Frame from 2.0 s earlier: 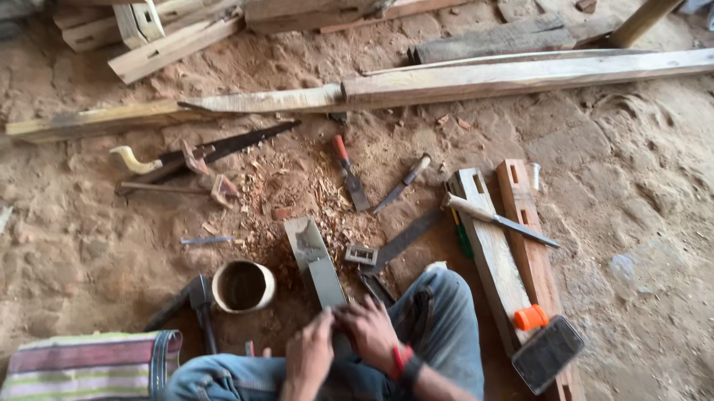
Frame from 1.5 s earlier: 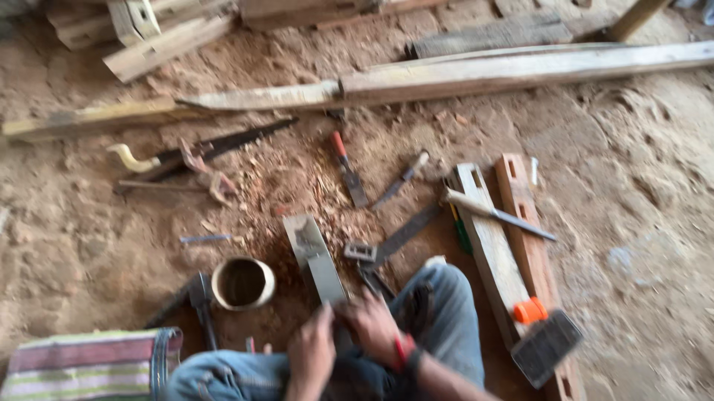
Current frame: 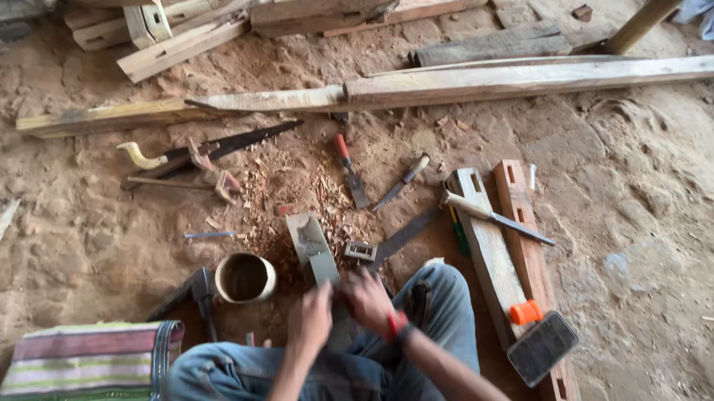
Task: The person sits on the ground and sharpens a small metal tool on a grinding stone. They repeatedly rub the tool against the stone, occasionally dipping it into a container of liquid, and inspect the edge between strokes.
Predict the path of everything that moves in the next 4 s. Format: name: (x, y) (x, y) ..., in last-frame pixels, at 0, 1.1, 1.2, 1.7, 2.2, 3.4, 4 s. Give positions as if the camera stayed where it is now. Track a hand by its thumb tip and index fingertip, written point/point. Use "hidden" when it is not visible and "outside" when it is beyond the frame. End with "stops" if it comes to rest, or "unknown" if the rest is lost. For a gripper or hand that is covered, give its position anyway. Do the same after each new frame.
small flat metal blade: (338, 291) (340, 306) (337, 300) (338, 302) (337, 302) (331, 260) (328, 271)
left hand: (328, 298)/(329, 284) (322, 309)/(327, 288) (321, 307)/(326, 286) (322, 309)/(326, 291) (322, 307)/(326, 287) (322, 273)/(324, 260) (325, 287)/(324, 273)
right hand: (343, 303)/(335, 288) (344, 315)/(332, 295) (344, 313)/(332, 293) (343, 314)/(333, 298) (342, 309)/(332, 293) (338, 274)/(327, 262) (339, 288)/(329, 276)

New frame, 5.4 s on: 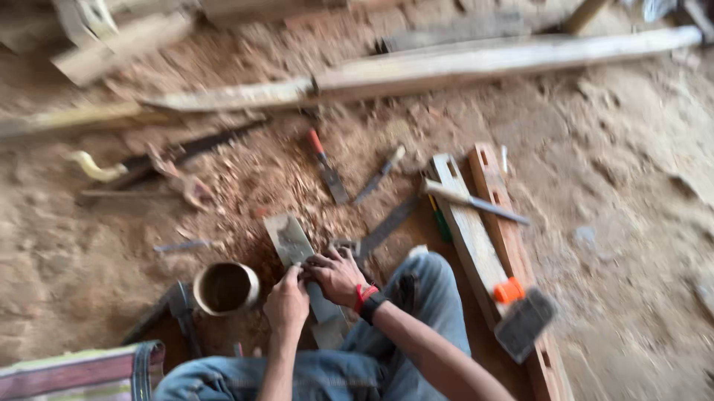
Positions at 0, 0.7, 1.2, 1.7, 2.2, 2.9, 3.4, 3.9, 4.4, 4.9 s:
small flat metal blade: (306, 271) (314, 289) (313, 287) (308, 285) (317, 289) (320, 297) (322, 299) (322, 299) (321, 303) (317, 304)
left hand: (301, 285)/(300, 269) (305, 298)/(305, 286) (307, 297)/(305, 281) (305, 293)/(302, 278) (307, 300)/(306, 281) (308, 306)/(308, 284) (310, 308)/(310, 287) (309, 307)/(309, 285) (305, 312)/(309, 290) (308, 310)/(307, 292)
right hand: (317, 283)/(305, 270) (324, 304)/(311, 287) (326, 303)/(310, 285) (321, 299)/(306, 280) (327, 297)/(311, 282) (327, 302)/(313, 284) (330, 307)/(317, 292) stops

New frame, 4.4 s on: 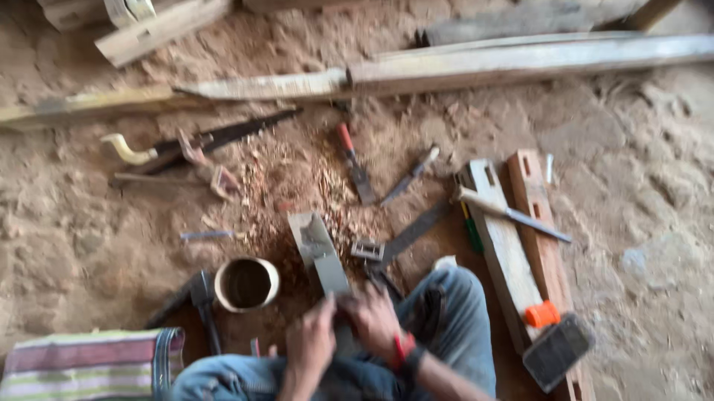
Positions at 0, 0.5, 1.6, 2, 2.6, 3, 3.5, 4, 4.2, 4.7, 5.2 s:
small flat metal blade: (341, 303) (337, 304) (339, 291) (339, 308) (337, 291) (339, 308) (338, 304) (341, 309) (329, 275) (329, 276) (338, 286)
left hand: (325, 311)/(330, 289) (327, 309)/(328, 290) (330, 299)/(328, 283) (332, 313)/(330, 295) (326, 300)/(327, 282) (324, 317)/(328, 293) (325, 310)/(327, 290) (324, 313)/(327, 291) (315, 292)/(319, 269) (318, 294)/(320, 271) (324, 300)/(328, 281)
right hand: (345, 313)/(335, 296) (346, 310)/(333, 294) (344, 301)/(331, 285) (348, 317)/(334, 299) (345, 303)/(333, 285) (349, 318)/(333, 296) (348, 313)/(333, 296) (351, 315)/(334, 296) (340, 288)/(324, 271) (340, 292)/(325, 273) (342, 299)/(332, 285)

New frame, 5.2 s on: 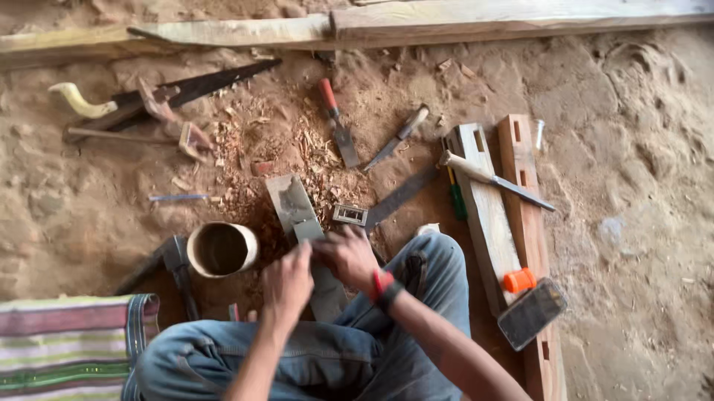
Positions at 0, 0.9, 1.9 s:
knife with pale wooden handle: (397, 137) (393, 153) hidden
right hand: (323, 263)/(313, 249) (370, 177)/(364, 182) (351, 206)/(345, 181)

